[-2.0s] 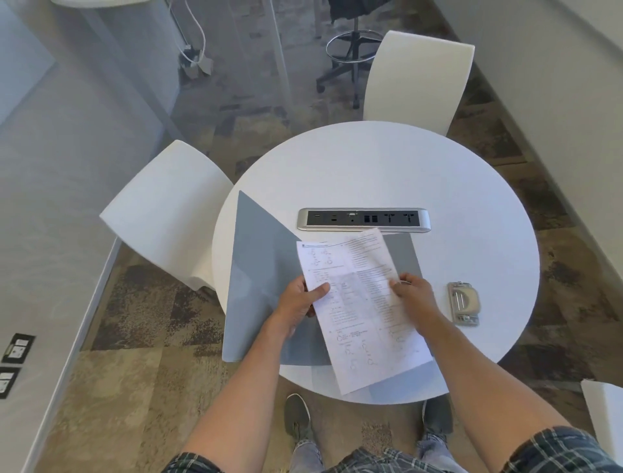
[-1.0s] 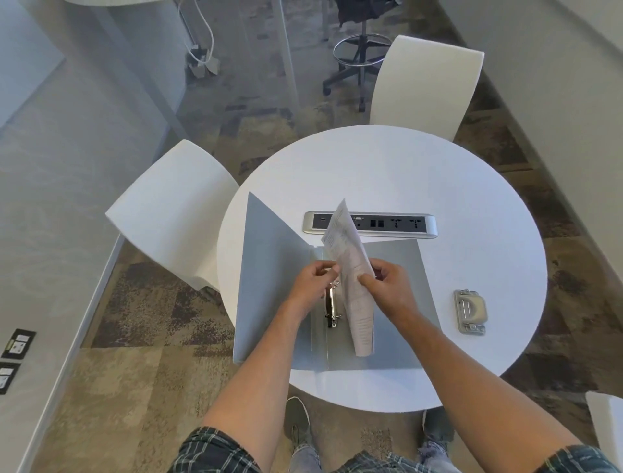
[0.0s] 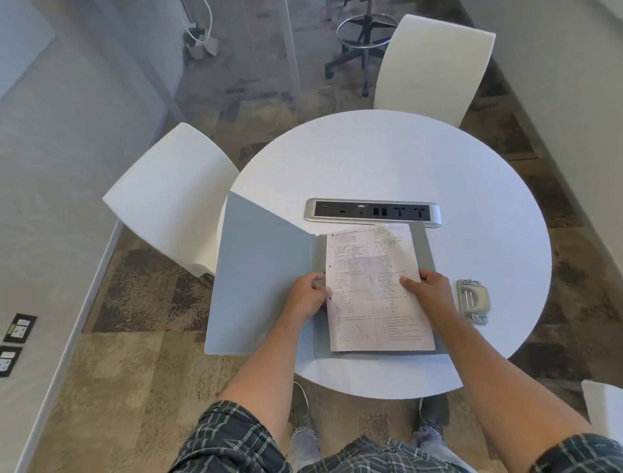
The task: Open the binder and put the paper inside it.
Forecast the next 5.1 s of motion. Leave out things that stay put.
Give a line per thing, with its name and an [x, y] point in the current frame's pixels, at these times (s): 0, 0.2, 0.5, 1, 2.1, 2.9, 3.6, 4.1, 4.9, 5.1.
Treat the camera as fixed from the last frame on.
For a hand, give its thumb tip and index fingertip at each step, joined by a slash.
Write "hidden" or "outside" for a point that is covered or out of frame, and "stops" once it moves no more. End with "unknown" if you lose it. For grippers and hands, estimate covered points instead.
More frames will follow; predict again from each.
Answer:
left hand: [328, 292]/[325, 278] [329, 288]/[328, 278] [326, 277]/[330, 281] [329, 277]/[330, 279] [341, 274]/[335, 276] [337, 266]/[334, 269] [334, 274]/[333, 270] [335, 274]/[333, 272] [335, 306]/[331, 300] [335, 310]/[331, 298]
right hand: [403, 280]/[401, 278] [407, 282]/[405, 280] [405, 283]/[405, 281] [405, 282]/[407, 282] [410, 294]/[411, 294] [407, 292]/[409, 294] stops

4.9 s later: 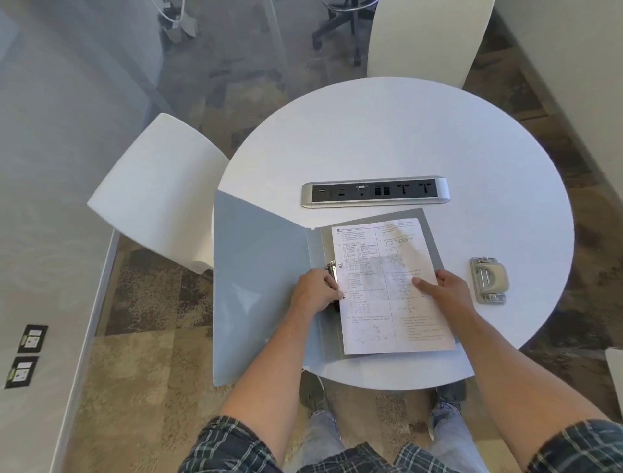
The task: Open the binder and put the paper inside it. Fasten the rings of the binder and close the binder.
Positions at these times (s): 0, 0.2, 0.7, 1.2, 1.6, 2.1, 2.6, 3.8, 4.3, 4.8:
left hand: [341, 297]/[336, 291] [341, 301]/[336, 289] [337, 303]/[341, 295] [341, 308]/[342, 297] [343, 305]/[342, 299] [346, 302]/[347, 301] [351, 293]/[348, 296] [344, 288]/[324, 256] [340, 294]/[327, 261] [336, 297]/[330, 264]
right hand: [415, 281]/[419, 279] [415, 281]/[419, 279] [415, 285]/[419, 278] [415, 287]/[419, 277] [416, 285]/[420, 277] [421, 282]/[423, 271] [428, 277]/[430, 276] [345, 289]/[347, 261] [337, 285]/[345, 256] [337, 310]/[344, 256]

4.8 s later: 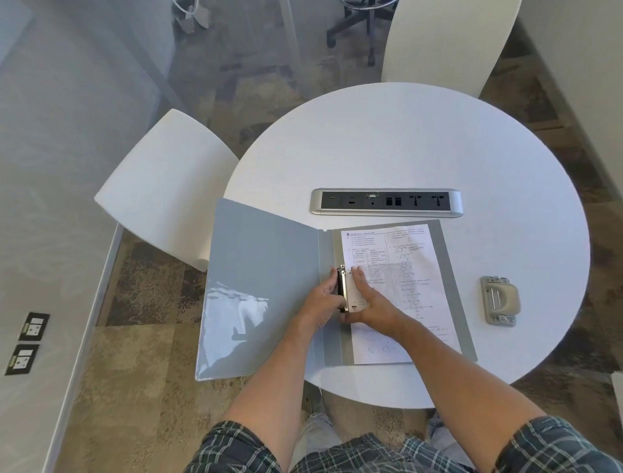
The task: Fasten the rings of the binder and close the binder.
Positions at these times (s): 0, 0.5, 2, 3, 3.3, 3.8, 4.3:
grey ring binder: [329, 293] [329, 292] [341, 318] stops
printed paper sheets: [398, 293] [398, 293] [401, 317] [390, 319] [382, 322] [360, 315] [355, 314]
left hand: [342, 309]/[337, 274] [351, 305]/[347, 274] [354, 331]/[345, 281] [374, 270]/[370, 280] [338, 289]/[344, 280] [291, 276]/[293, 264] [284, 278]/[283, 257]
right hand: [343, 324]/[352, 268] [340, 317]/[350, 270] [420, 314]/[456, 308] [370, 293]/[365, 290] [378, 321]/[357, 300] [393, 323]/[439, 309] [395, 322]/[446, 317]

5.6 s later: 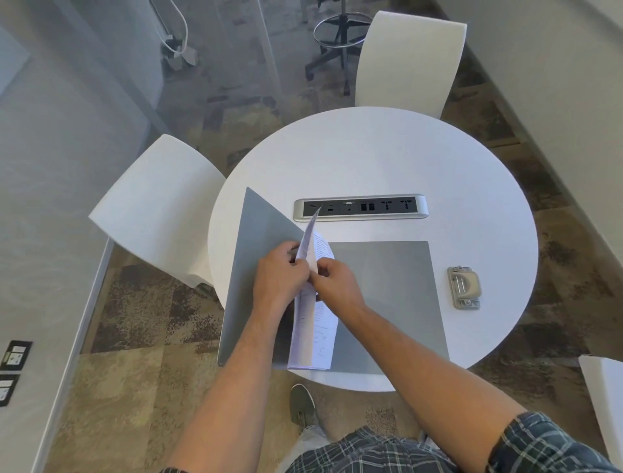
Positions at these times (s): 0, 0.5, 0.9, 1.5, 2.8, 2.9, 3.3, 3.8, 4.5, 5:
grey ring binder: [326, 302] [326, 302] [326, 302] [326, 302] [318, 296] [317, 296] [318, 296] [317, 296] stops
printed paper sheets: [314, 302] [366, 295] [383, 307] [373, 296] stops
left hand: [298, 263]/[305, 247] [343, 248]/[346, 253] [336, 302]/[339, 288] [332, 316]/[337, 288] [328, 298]/[324, 294] [330, 298]/[325, 293] [339, 300]/[331, 294] [326, 305]/[328, 305] [319, 301]/[325, 300] [333, 297]/[330, 301]
right hand: [306, 272]/[315, 283] [374, 280]/[372, 265] [418, 299]/[426, 286] [348, 320]/[338, 287] [347, 319]/[335, 289] [349, 320]/[335, 290] [356, 322]/[338, 292] [341, 297]/[332, 297] [323, 298]/[333, 298] [332, 290]/[334, 293]

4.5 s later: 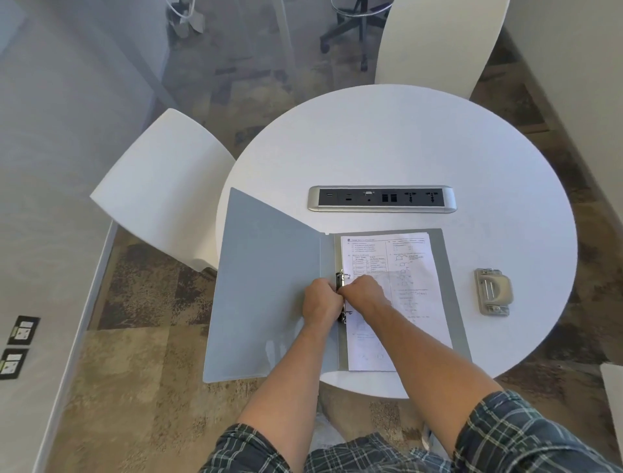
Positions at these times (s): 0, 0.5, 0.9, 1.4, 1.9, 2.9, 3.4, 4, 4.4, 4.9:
grey ring binder: [329, 296] [333, 296] [332, 295] [331, 292] [331, 293] [331, 294] [333, 294] [332, 294] [336, 295] [340, 307]
left hand: [334, 300]/[340, 298] [350, 297]/[347, 301] [353, 305]/[349, 299] [347, 300]/[341, 274] [339, 290]/[340, 279] [336, 290]/[339, 283] [341, 287]/[339, 279] [337, 293]/[337, 279] [347, 287]/[348, 274] [293, 261]/[238, 238]
right hand: [339, 296]/[350, 297] [349, 288]/[351, 292] [361, 294]/[355, 294] [356, 293]/[364, 292] [356, 316]/[358, 293] [349, 315]/[355, 296] [347, 314]/[348, 272] [350, 314]/[353, 272] [359, 327]/[356, 291] [356, 287]/[353, 279]

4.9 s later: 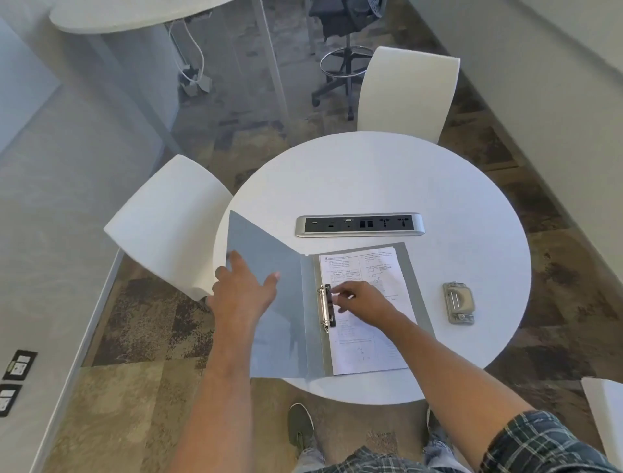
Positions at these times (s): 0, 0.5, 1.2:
grey ring binder: [316, 310] [369, 298] [371, 308]
left hand: [275, 271]/[230, 253] [370, 301]/[375, 297] [357, 370]/[363, 327]
right hand: [334, 298]/[332, 292] [380, 263]/[377, 261] [394, 363]/[399, 309]

